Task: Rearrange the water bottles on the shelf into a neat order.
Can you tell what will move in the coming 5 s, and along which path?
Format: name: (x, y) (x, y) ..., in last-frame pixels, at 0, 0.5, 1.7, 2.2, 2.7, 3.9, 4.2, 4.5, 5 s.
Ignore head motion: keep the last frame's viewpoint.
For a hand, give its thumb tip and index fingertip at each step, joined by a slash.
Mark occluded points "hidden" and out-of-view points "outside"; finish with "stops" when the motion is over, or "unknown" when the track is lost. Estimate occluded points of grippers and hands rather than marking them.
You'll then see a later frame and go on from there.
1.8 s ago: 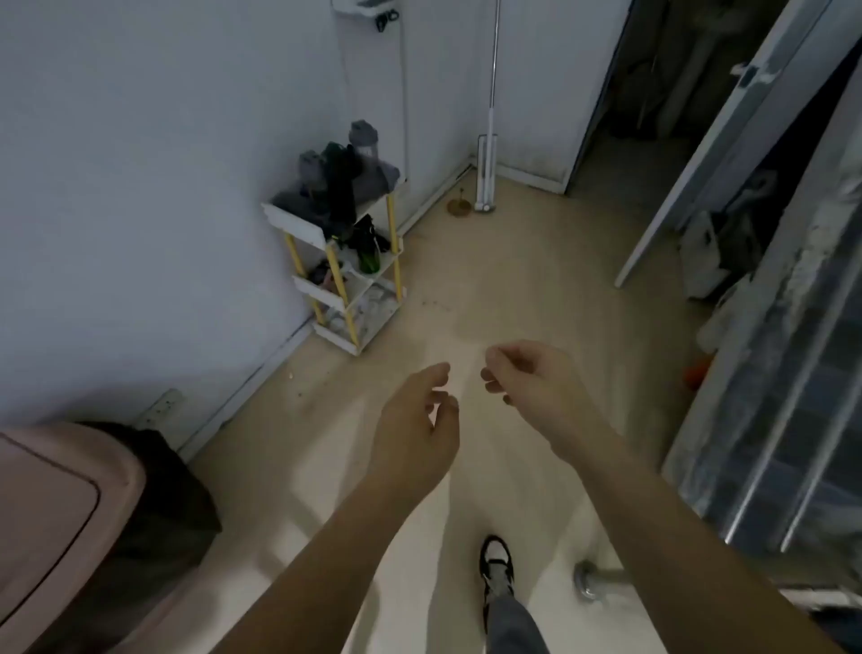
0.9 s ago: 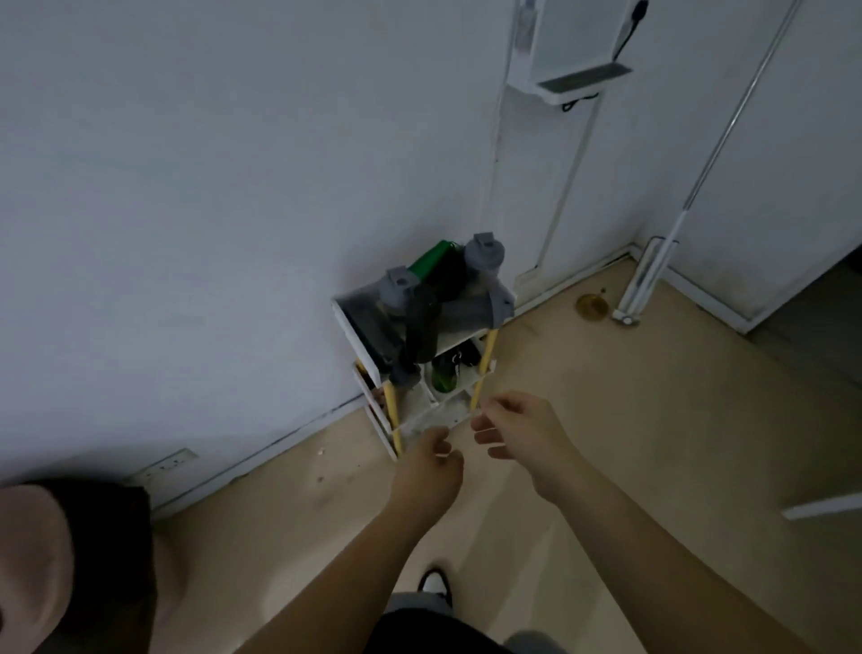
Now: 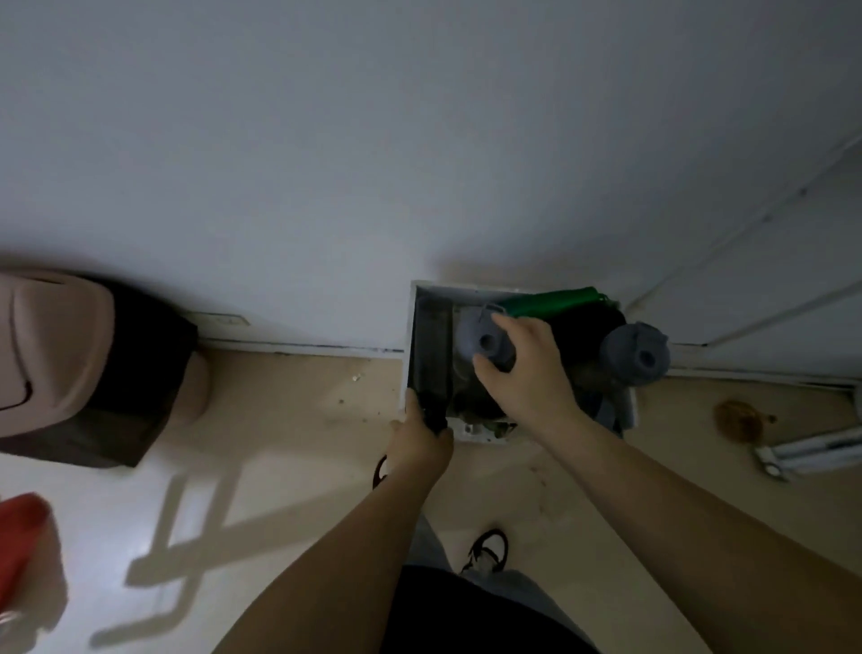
smoky translucent bottle with dark cap: (431, 364) (431, 353) (442, 284) (458, 284) (455, 287) (451, 276) stops
clear shaker bottle with gray lid: (482, 342) (482, 337) (486, 330) (486, 329) (488, 330) (480, 328) (482, 326) (478, 318) (462, 336)
tall black bottle: (482, 401) (482, 401) (482, 401) (482, 401) (482, 401) (426, 373) (425, 358) (423, 359) (417, 374)
left hand: (447, 427)/(404, 385) (440, 410)/(417, 377) (469, 254)/(461, 245) (462, 291)/(470, 242) (446, 283)/(474, 224) (430, 363)/(413, 354) (429, 344)/(408, 330) (436, 352)/(408, 335) (436, 384)/(405, 360)
right hand: (477, 355)/(497, 316) (470, 337)/(483, 301) (473, 325)/(517, 312) (471, 328)/(512, 297) (478, 329)/(498, 309) (467, 333)/(489, 294) (472, 328)/(492, 292) (473, 330)/(482, 290) (455, 352)/(476, 314)

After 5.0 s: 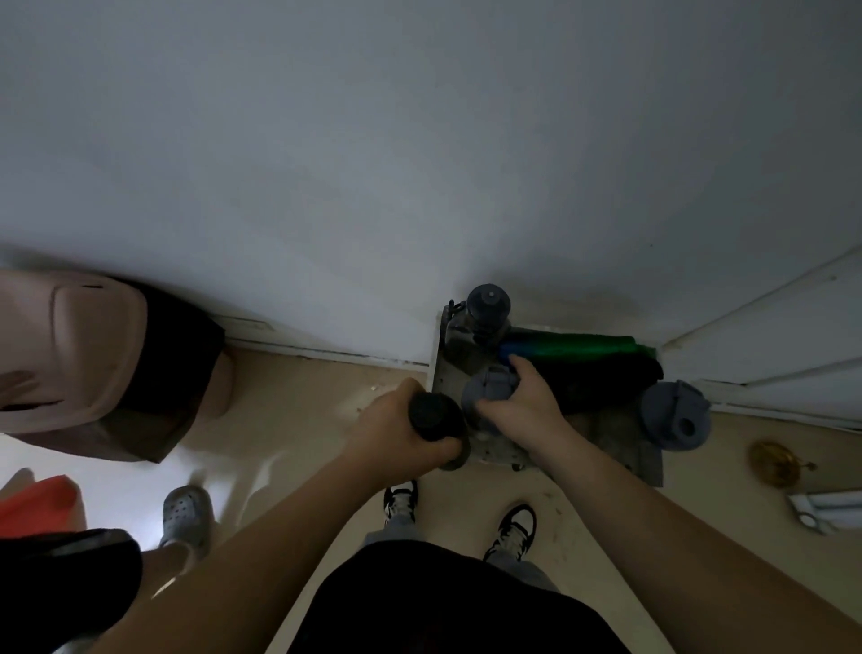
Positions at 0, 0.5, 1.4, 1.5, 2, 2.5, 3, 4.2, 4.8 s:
smoky translucent bottle with dark cap: (478, 325) (478, 325) (478, 325) (478, 325) (488, 313) (493, 312) hidden (498, 314) (498, 314)
clear shaker bottle with gray lid: (489, 395) (461, 377) (470, 378) stops
tall black bottle: (439, 423) (481, 450) (529, 420) (526, 418) (531, 404) (537, 393) (544, 398) (566, 384) (571, 387)
left hand: (459, 444)/(428, 412) (499, 473)/(474, 444) (498, 441)/(500, 443) (483, 404)/(475, 412) (508, 310)/(501, 268) (512, 307)/(499, 264) (550, 319)/(549, 269) (577, 401)/(570, 369) (581, 399)/(568, 366)
right hand: (480, 404)/(504, 361) (480, 366)/(513, 359) (514, 390)/(521, 388) (522, 386)/(528, 381) (528, 369)/(536, 367) (536, 359)/(547, 356) (587, 362)/(583, 367) (632, 331)/(635, 315) (618, 357)/(612, 335)

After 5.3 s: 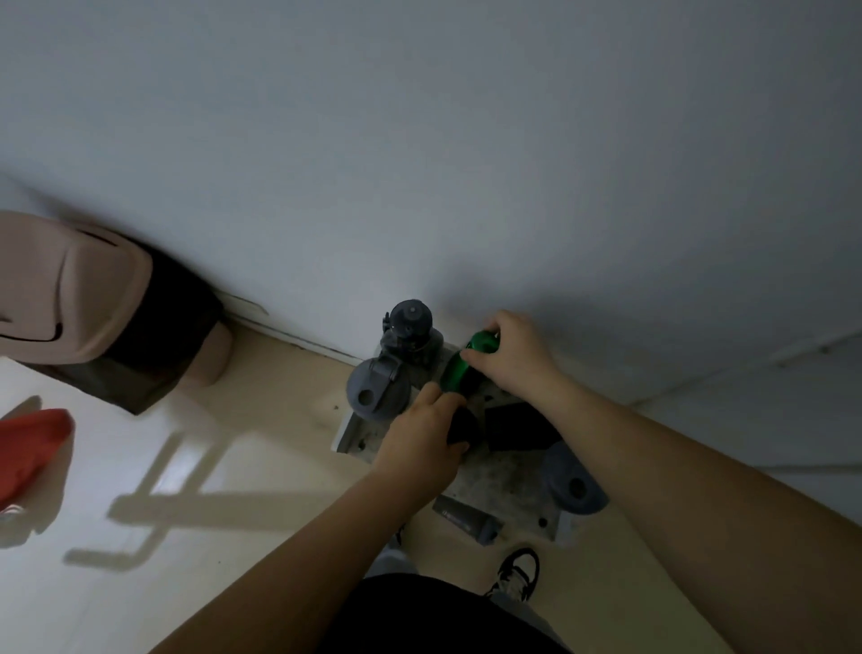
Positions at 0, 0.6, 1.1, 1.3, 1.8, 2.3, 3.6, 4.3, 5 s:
tall black bottle: (461, 426) (453, 430) (451, 428) (469, 412) (525, 364) (508, 368) (509, 382) (499, 377) (499, 377)
black shaker bottle: (521, 426) (521, 426) (521, 426) (521, 426) (544, 424) (545, 418) (544, 398) stops
clear shaker bottle with gray lid: (576, 477) (576, 477) (576, 477) (576, 477) (576, 477) (576, 477) (576, 477) (559, 474) (436, 418)
left hand: (465, 443)/(464, 402) (461, 446)/(461, 405) (463, 442)/(464, 403) (485, 418)/(480, 374) (547, 364)/(540, 319) (525, 376)/(522, 337) (515, 382)/(516, 343) (570, 484)/(542, 462) (429, 437)/(424, 450)
right hand: (462, 353)/(486, 339) (453, 351)/(467, 333) (565, 354)/(582, 353) (578, 407)/(602, 416) (563, 402)/(572, 415) (571, 399)/(584, 406) (543, 433)/(558, 413) (576, 454)/(577, 455) (455, 458)/(465, 432)

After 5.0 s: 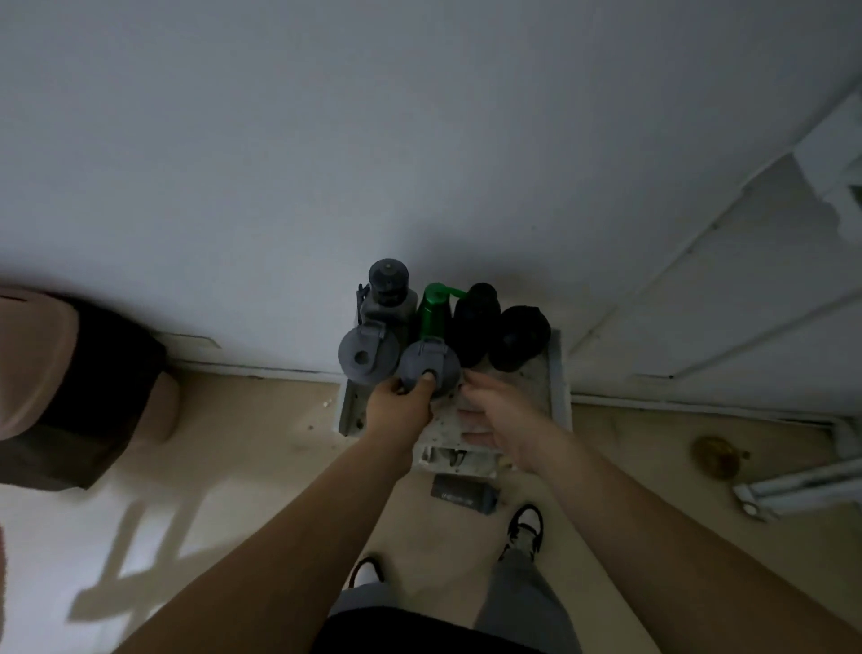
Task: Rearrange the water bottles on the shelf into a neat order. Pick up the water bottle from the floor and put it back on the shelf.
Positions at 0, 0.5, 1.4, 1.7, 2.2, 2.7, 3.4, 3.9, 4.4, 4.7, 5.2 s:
gray translucent shaker bottle with lettering: (465, 494) (465, 494) (466, 494) (491, 527) (596, 580) (553, 507) (513, 390) (490, 365) stops
left hand: (430, 375)/(428, 389) (458, 529)/(453, 540) (470, 515)/(479, 484) (486, 547)/(487, 522) (612, 587)/(609, 553) (524, 472)/(530, 493) (479, 395)/(478, 419) (441, 370)/(440, 384) (432, 372)/(428, 378) (429, 382)/(426, 391) (434, 357)/(434, 369)
right hand: (459, 383)/(460, 365) (514, 504)/(503, 513) (513, 534)/(511, 538) (525, 537)/(530, 540) (614, 544)/(623, 549) (510, 512)/(555, 447) (510, 371)/(523, 357) (498, 348)/(512, 345) (486, 348)/(501, 350) (483, 355)/(494, 356) (491, 353)/(504, 348)

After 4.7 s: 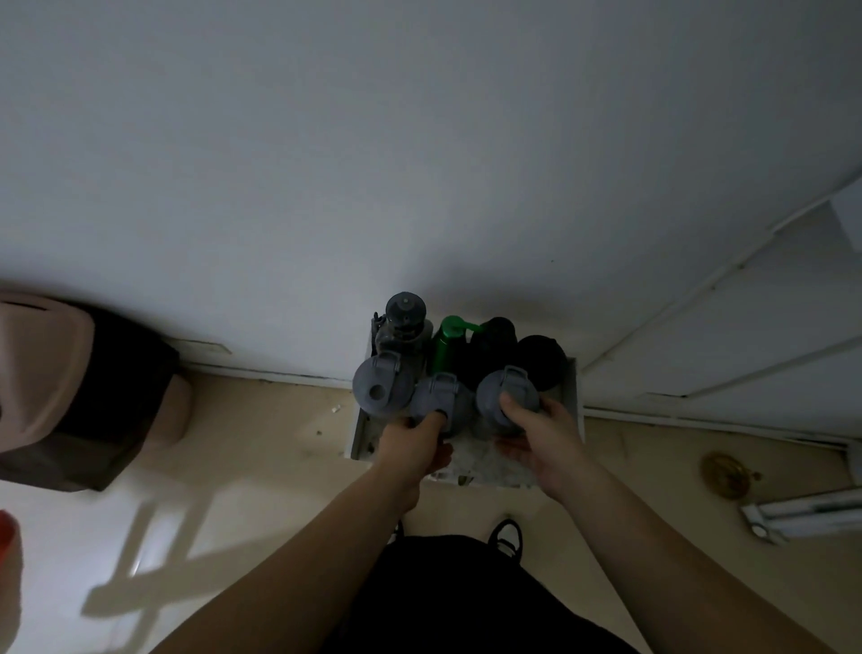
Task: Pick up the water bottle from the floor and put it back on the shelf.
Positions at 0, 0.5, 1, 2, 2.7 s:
left hand: (444, 419)/(441, 427) (450, 394)/(449, 405) (453, 394)/(452, 407) (519, 398)/(513, 407) (512, 402)/(516, 418)
right hand: (500, 394)/(510, 391) (508, 392)/(521, 383) (510, 391)/(515, 386) (539, 360)/(555, 356) (569, 368)/(562, 378)

